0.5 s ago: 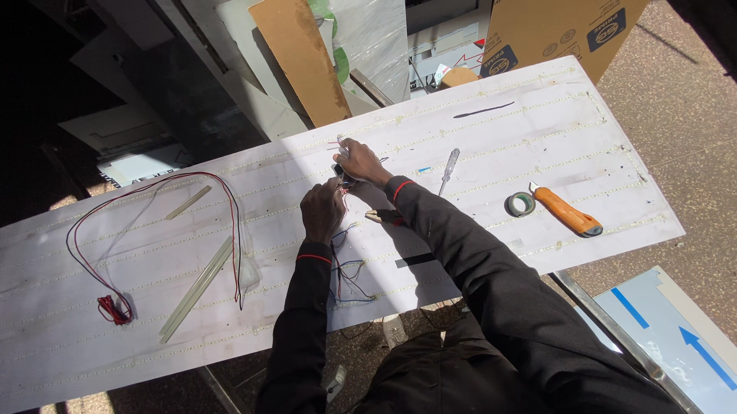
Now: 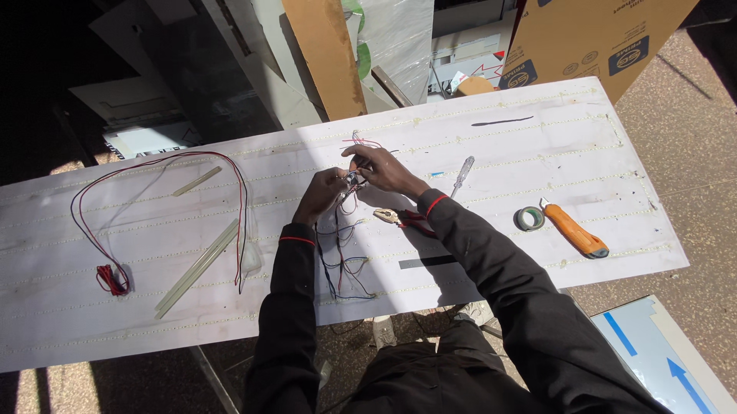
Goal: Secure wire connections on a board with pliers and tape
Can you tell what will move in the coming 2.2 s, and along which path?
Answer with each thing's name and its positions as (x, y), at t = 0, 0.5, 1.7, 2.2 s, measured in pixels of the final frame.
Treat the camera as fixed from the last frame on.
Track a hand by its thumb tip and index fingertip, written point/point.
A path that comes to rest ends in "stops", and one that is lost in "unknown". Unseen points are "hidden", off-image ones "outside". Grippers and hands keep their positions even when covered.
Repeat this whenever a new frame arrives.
left hand: (348, 187)/(350, 183) (349, 180)/(352, 175) (333, 186)/(336, 167) (334, 176)/(340, 168)
right hand: (358, 171)/(342, 155) (361, 173)/(344, 153) (355, 177)/(347, 176) (349, 168)/(345, 171)

